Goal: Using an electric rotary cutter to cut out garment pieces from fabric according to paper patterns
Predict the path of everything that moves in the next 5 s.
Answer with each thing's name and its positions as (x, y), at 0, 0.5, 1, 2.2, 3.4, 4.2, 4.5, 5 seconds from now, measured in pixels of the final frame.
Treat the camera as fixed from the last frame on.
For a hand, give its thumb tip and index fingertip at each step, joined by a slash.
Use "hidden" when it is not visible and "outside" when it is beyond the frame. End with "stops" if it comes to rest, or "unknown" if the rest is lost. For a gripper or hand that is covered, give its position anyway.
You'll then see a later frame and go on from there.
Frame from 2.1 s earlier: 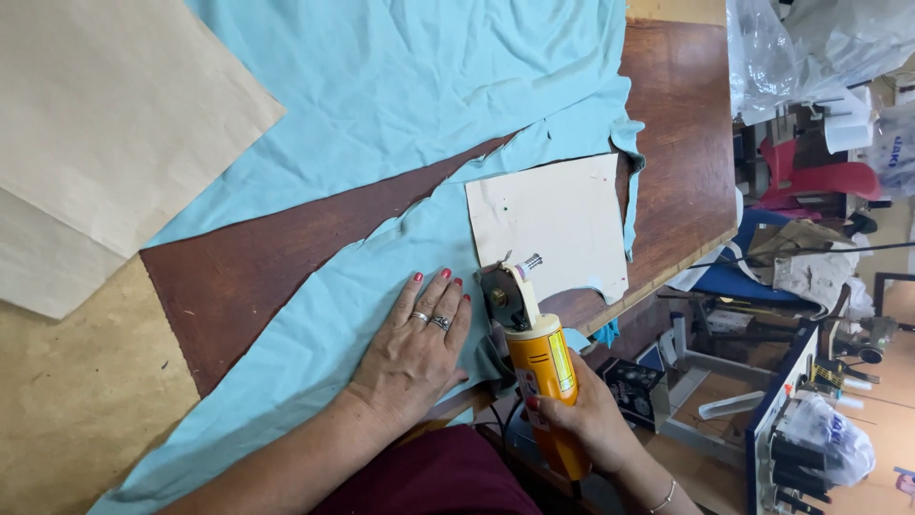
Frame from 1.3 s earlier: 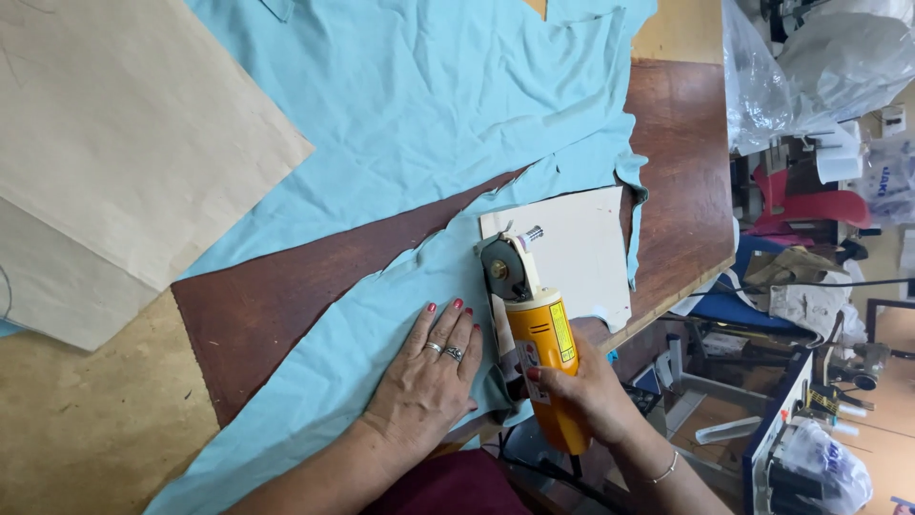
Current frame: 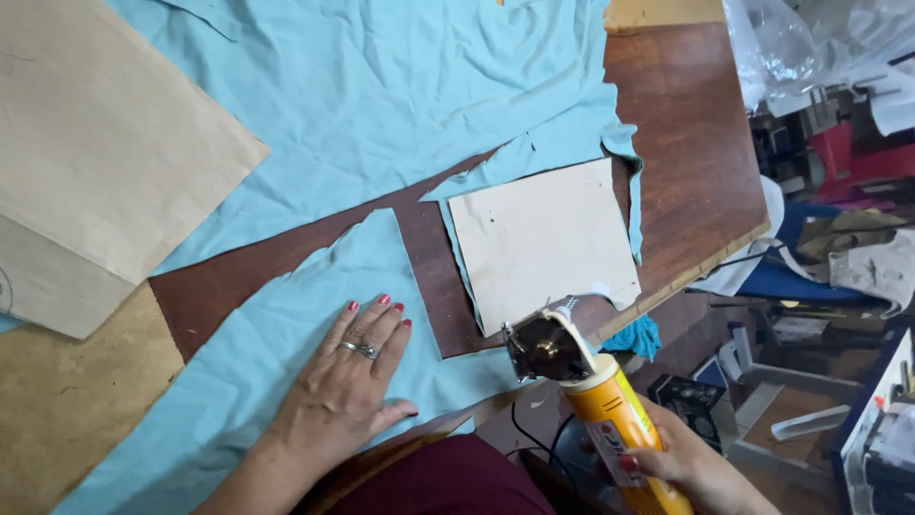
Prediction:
yellow electric rotary cutter: (606, 412) (703, 354) (735, 298) (702, 326) (647, 280) (629, 257) (627, 252) (621, 246)
cream paper pattern with tape: (540, 240) (540, 240) (523, 242) (456, 311) (435, 302) (415, 321) stops
tapered light blue fabric offcut: (279, 358) (246, 355) (253, 332) stops
left hand: (414, 412)/(406, 327) (500, 377)/(496, 305) (642, 317)/(639, 306) (300, 376)/(337, 384) (545, 216)/(531, 172) (540, 257)/(499, 188) (539, 258)/(499, 188) (539, 259)/(492, 187)
right hand: (621, 444)/(584, 408) (719, 382)/(678, 356) (752, 326)/(709, 311) (721, 352)/(677, 328) (667, 312)/(640, 273) (649, 289)/(630, 255) (644, 285)/(627, 253) (636, 280)/(619, 244)

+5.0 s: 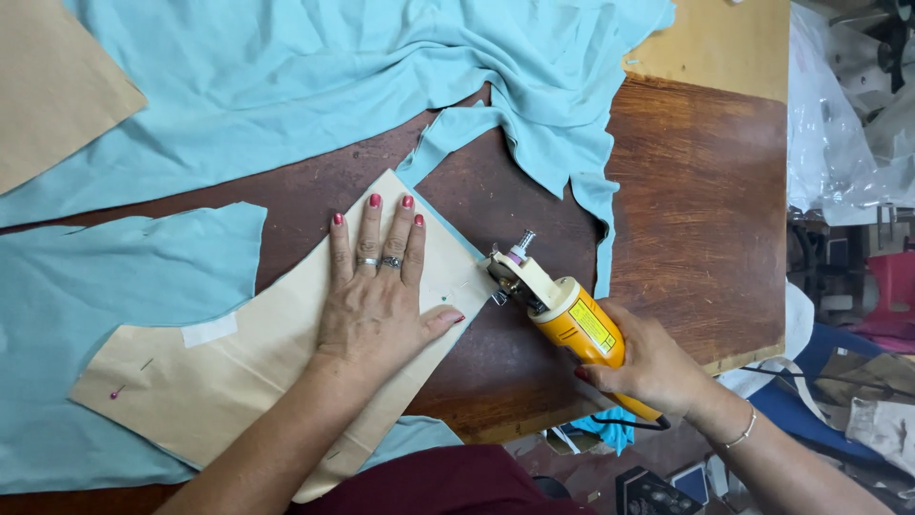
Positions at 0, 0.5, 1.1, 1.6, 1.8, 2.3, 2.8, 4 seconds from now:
yellow electric rotary cutter: (575, 326) (566, 312) (546, 295) (525, 276) (516, 266) (463, 221) (719, 338) (723, 254)
cream paper pattern with tape: (300, 343) (301, 342) (308, 342) (312, 340) (314, 340) (315, 339) (303, 338) (353, 326)
left hand: (462, 315)/(420, 213) (463, 314)/(416, 211) (463, 314)/(411, 210) (463, 312)/(409, 210) (460, 313)/(407, 212) (458, 316)/(403, 215) (462, 313)/(408, 212) (348, 273)/(313, 225)
right hand: (578, 374)/(577, 323) (568, 362)/(570, 313) (553, 343)/(561, 307) (537, 324)/(545, 290) (530, 319)/(537, 277) (482, 277)/(496, 232) (723, 376)/(656, 326) (685, 276)/(723, 251)

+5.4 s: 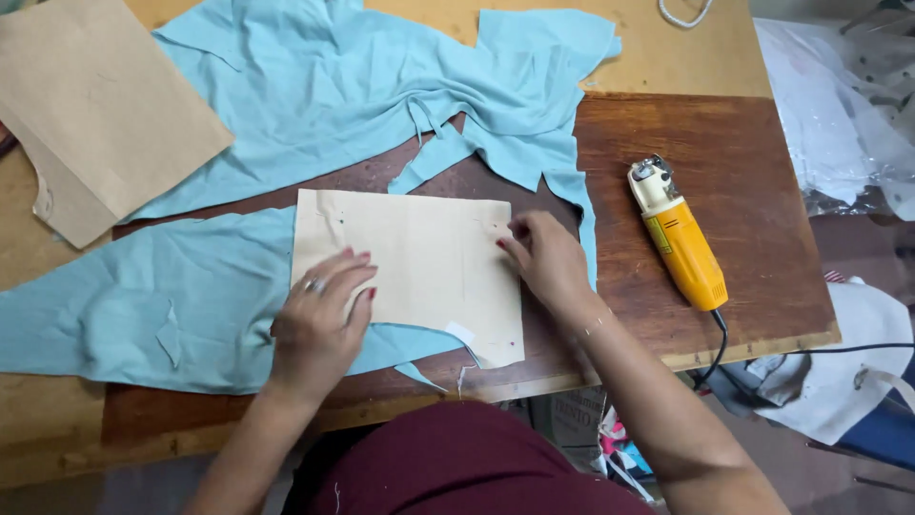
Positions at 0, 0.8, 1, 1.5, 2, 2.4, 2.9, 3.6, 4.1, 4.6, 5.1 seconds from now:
cream paper pattern with tape: (412, 266) (412, 274) (405, 280) (405, 259) (427, 274) (424, 272) (385, 254) (385, 254) (385, 254) (385, 254) (402, 261)
short dark blue pencil: outside outside outside outside outside outside outside outside outside (183, 267) (571, 316)
ball-head sewing pins: (500, 229) (339, 211) (339, 216) (498, 338) (496, 303) (493, 271) (87, 295) (75, 165) (86, 169) stops
left hand: (353, 284)/(356, 261) (369, 273)/(335, 245) (366, 272)/(331, 245) (368, 274)/(332, 247) (364, 275)/(328, 253) (385, 278)/(364, 261) (112, 284)/(126, 283) outside outside unknown
right hand: (505, 241)/(515, 228) (342, 215)/(354, 211) (344, 217)/(353, 210) (509, 340)/(517, 336) (510, 342)/(518, 338) (493, 288)/(499, 289) (113, 303)/(125, 292) (99, 172)/(123, 169) (138, 206)/(131, 184) (182, 373)/(183, 339) (545, 316)/(524, 313)

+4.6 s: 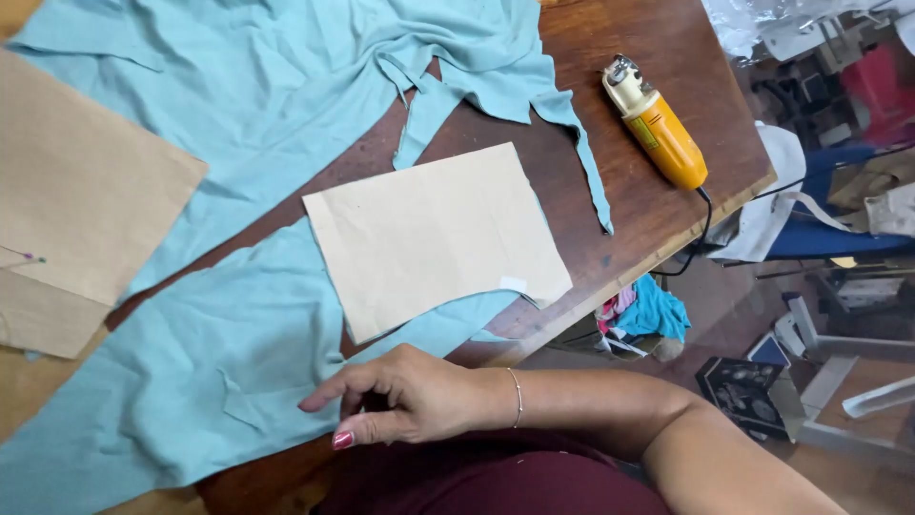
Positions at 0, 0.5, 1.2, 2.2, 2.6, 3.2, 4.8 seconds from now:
cream paper pattern with tape: (433, 236) (444, 242) (433, 241) outside stops
light blue cut garment piece: hidden hidden hidden (457, 242) (438, 241) (438, 241) (448, 262)
short dark blue pencil: (245, 335) (627, 237) (565, 238) (608, 49) (548, 208) (558, 203) (582, 224)
right hand: (349, 440)/(316, 406) (600, 245)/(578, 249) (575, 257)/(574, 251) (579, 53)/(564, 50) (532, 215)/(526, 211) (537, 208)/(531, 210) (561, 230)/(543, 233)

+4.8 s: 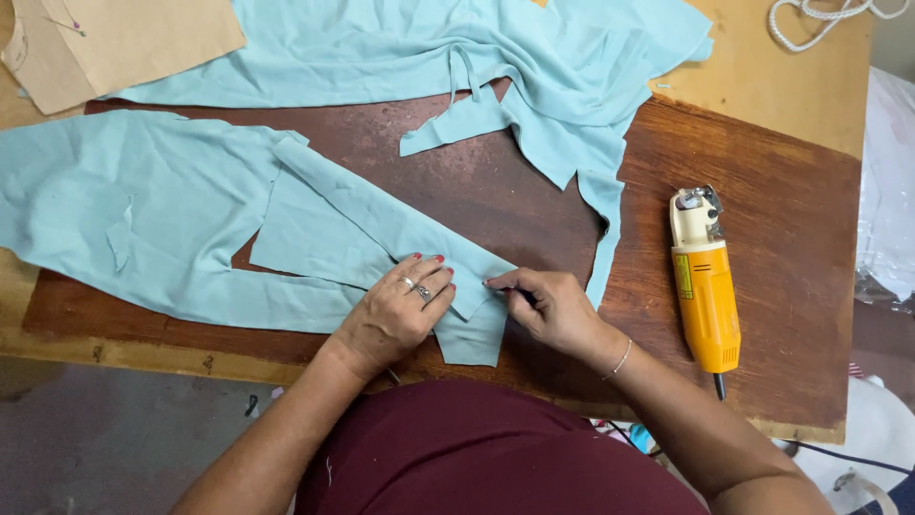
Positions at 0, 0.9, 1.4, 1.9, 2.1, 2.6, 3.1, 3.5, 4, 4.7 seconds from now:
light blue cut garment piece: (379, 243) (366, 297) outside outside outside stops
short dark blue pencil: (518, 292) hidden hidden hidden (18, 87) outside stops
ball-head sewing pins: (69, 24) (69, 24) (69, 24) (69, 24) (69, 24) (73, 7) (102, 15) (105, 19) (110, 25) outside
left hand: (449, 293)/(453, 287) (196, 431)/(182, 360) outside unknown

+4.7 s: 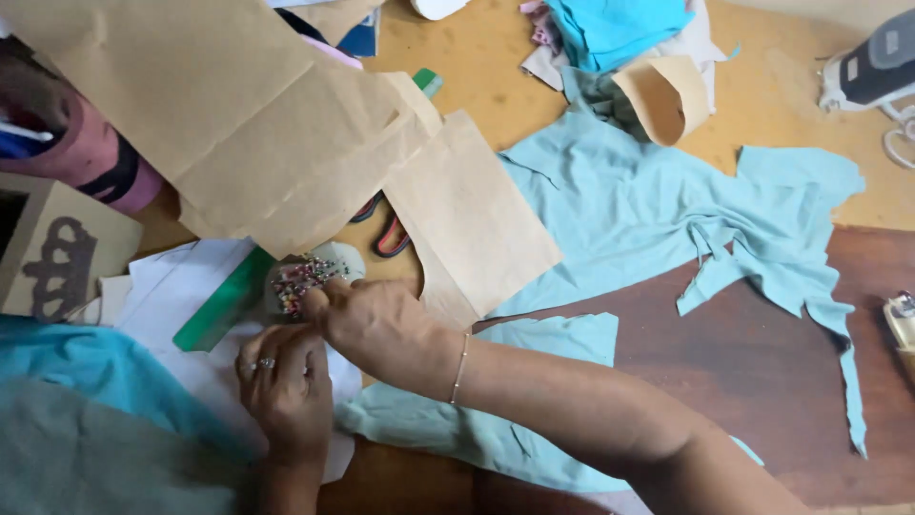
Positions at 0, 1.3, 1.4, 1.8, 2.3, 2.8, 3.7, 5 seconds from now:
tapered light blue fabric offcut: (493, 422) (527, 391) (535, 395) (437, 395) (351, 384) stops
large light blue fabric piece: (629, 215) (629, 215) (629, 215) (629, 215) (658, 208) (660, 233) (684, 331) (715, 344)
left hand: (308, 330)/(319, 332) (553, 477)/(539, 435) (556, 473)/(547, 440) (513, 390)/(531, 354) (615, 287)/(629, 268) (560, 295)/(581, 270) (519, 350)/(518, 350) (616, 232)/(633, 214)
right hand: (343, 312)/(331, 309) (701, 469)/(712, 434) (701, 454)/(712, 441) (751, 417)/(746, 391) (807, 335)/(805, 327) (787, 282)/(780, 265) (844, 423)/(836, 405) (715, 256)/(723, 238)

